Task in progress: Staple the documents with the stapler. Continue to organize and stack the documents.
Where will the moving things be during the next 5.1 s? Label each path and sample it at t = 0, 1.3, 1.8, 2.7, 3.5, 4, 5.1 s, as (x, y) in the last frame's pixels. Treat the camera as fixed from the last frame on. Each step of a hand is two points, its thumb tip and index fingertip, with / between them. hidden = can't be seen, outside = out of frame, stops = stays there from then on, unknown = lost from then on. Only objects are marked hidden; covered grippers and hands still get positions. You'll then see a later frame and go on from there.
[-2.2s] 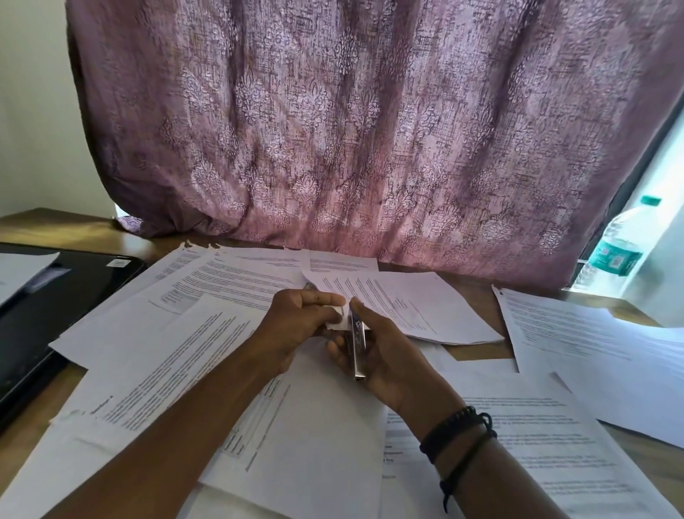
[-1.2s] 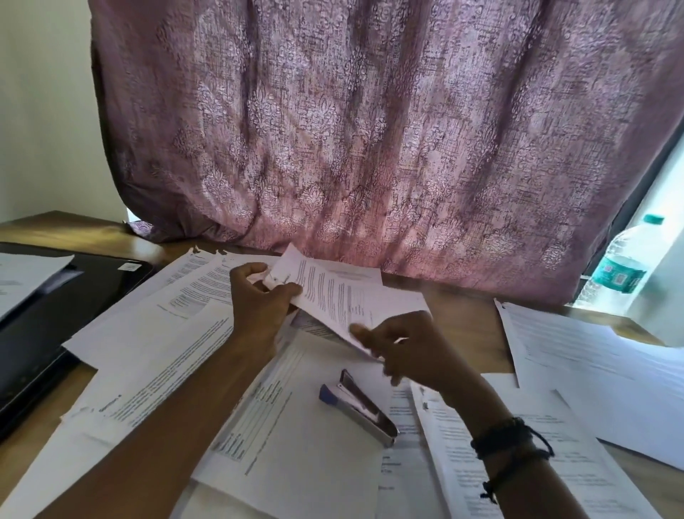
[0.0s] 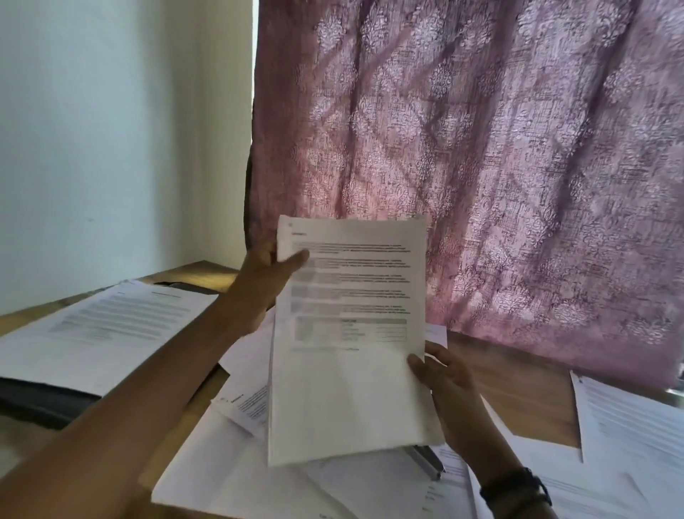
packet of printed pages: (351, 337) (114, 342) (111, 336) stops
stack of printed pages: hidden hidden hidden hidden (334, 231) (388, 320) (375, 331)
left hand: (309, 252)/(309, 244) (128, 311)/(117, 285) (266, 329)/(255, 314) (259, 312)/(253, 321) (300, 226)/(307, 230) (340, 312)/(348, 319) (343, 328)/(344, 322)
right hand: (412, 359)/(405, 345) (221, 350)/(234, 333) (319, 381)/(322, 374) (319, 377)/(319, 373) (376, 318)/(365, 326) (420, 352)/(421, 340) (419, 348)/(411, 355)

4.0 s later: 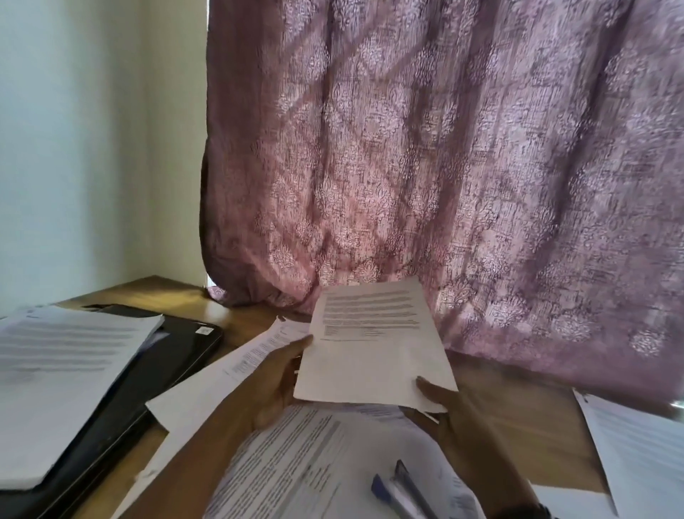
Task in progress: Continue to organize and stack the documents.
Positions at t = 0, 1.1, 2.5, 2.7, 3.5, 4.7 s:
stack of printed pages: (373, 345) (358, 359) (342, 345) (343, 336) (365, 348) (371, 363)
left hand: (314, 338)/(325, 346) (318, 357)/(319, 349) (306, 342)/(299, 331) (305, 336)/(302, 327) (321, 339)/(320, 329) (346, 368)/(348, 352)
right hand: (414, 385)/(413, 367) (412, 378)/(403, 389) unknown

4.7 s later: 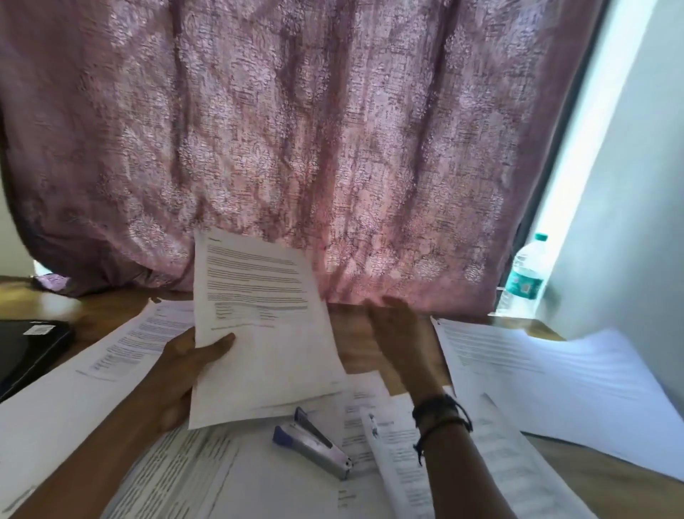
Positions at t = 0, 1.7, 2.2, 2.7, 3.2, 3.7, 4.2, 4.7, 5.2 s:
stack of printed pages: (262, 326) hidden hidden (281, 328) (282, 317) (256, 307) (252, 305) (260, 306) (264, 307)
printed sheet: hidden (395, 323) (371, 277) (359, 282) hidden hidden hidden hidden hidden
printed sheet: (361, 428) (361, 428) (361, 428) (360, 432) (360, 437) (359, 441) (380, 351) (385, 324) (414, 272)
right hand: (368, 306)/(368, 306) (433, 311)/(437, 310) (412, 300)/(419, 291) (357, 315)/(353, 302) (330, 328)/(320, 308) (366, 382)/(393, 387) (382, 296)/(403, 292) (400, 305)/(405, 306) (456, 272)/(461, 269)

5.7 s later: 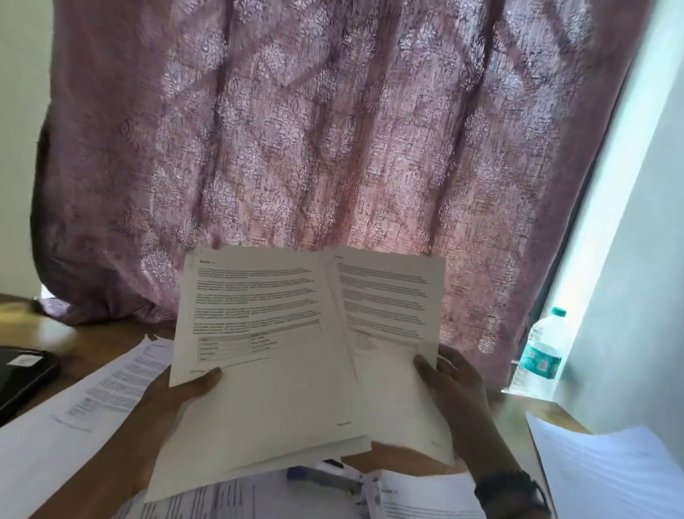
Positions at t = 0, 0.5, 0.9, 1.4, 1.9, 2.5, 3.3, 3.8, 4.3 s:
stack of printed pages: (262, 366) (268, 368) (274, 375) (279, 384) (287, 385) (283, 392) (271, 329) (245, 331) (265, 350)
printed sheet: (393, 351) (375, 352) (380, 368) hidden hidden hidden hidden hidden hidden
printed sheet: (425, 497) (425, 497) (425, 497) (425, 497) (425, 497) (425, 497) (425, 497) (425, 497) outside
left hand: (218, 375)/(213, 360) (233, 381)/(231, 354) (219, 389)/(227, 344) (246, 372)/(228, 351) (230, 379)/(239, 368) (249, 377)/(245, 364) (229, 356)/(225, 345) (211, 353)/(205, 332) (227, 369)/(227, 346)
right hand: (415, 357)/(418, 347) (379, 371)/(381, 349) (385, 373)/(386, 355) (377, 351)/(352, 352) (380, 357)/(360, 354) (316, 386)/(316, 358) (327, 379)/(332, 350) (373, 426)/(375, 398) outside/(398, 478)

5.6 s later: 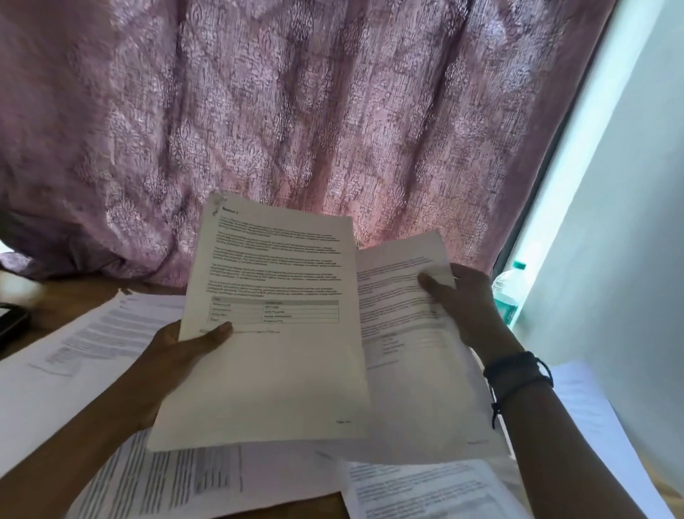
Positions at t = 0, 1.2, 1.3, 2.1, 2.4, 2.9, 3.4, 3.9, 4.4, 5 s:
stack of printed pages: (273, 326) (253, 296) (258, 294) (248, 308) (242, 340) (218, 271) (199, 300) (212, 305) (246, 388) (235, 328)
printed sheet: (417, 351) (332, 292) (335, 279) hidden hidden hidden hidden hidden hidden hidden
left hand: (238, 332)/(241, 314) (208, 305)/(203, 292) (210, 304)/(202, 288) (194, 299)/(199, 277) (189, 305)/(194, 284) (179, 284)/(169, 258) (156, 295)/(151, 287) (166, 305)/(174, 294) (219, 357)/(223, 351) (186, 322)/(193, 317)
right hand: (422, 277)/(425, 275) (309, 314)/(317, 293) (309, 316)/(320, 290) (306, 321)/(317, 299) (297, 333)/(302, 310) (297, 342)/(302, 317) (295, 354)/(289, 358) (309, 360)/(304, 364) (334, 326)/(316, 339) (342, 342)/(326, 342)

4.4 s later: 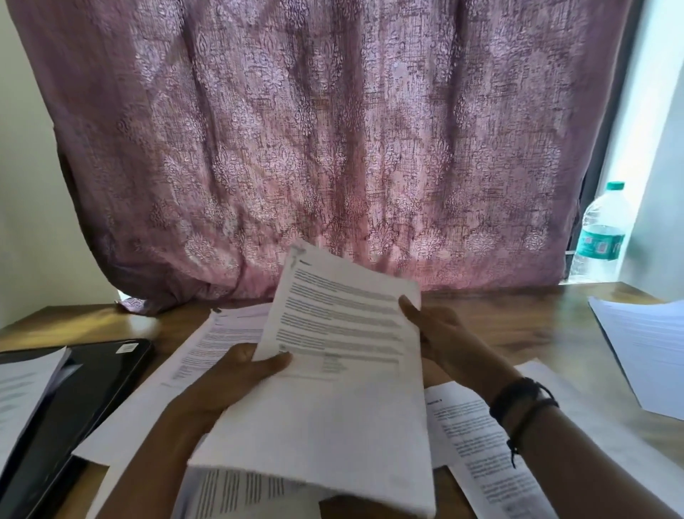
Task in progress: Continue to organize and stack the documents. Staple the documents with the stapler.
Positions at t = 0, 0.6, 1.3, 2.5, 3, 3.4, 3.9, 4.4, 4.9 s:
small blue and silver stapler: (382, 382) (382, 382) (382, 382) (382, 382) (382, 382) (382, 382) (371, 378) (341, 388) (346, 378)
stack of printed pages: (331, 377) (308, 324) (264, 328) (345, 289) (339, 289) (333, 328) (347, 329) (362, 322) (366, 325)
left hand: (300, 353)/(303, 346) (265, 327)/(271, 321) (236, 315)/(225, 303) (274, 345)/(263, 324) (272, 340)/(247, 318) (265, 354)/(269, 347) (287, 353)/(287, 352) (316, 358)/(311, 343) (328, 361)/(319, 341)
right hand: (402, 303)/(388, 320) (416, 317)/(399, 320) (340, 355)/(341, 332) (417, 331)/(426, 301) (423, 320)/(430, 303) (422, 324)/(422, 334) (356, 390)/(370, 375) (325, 352)/(322, 388) (332, 341)/(329, 347)

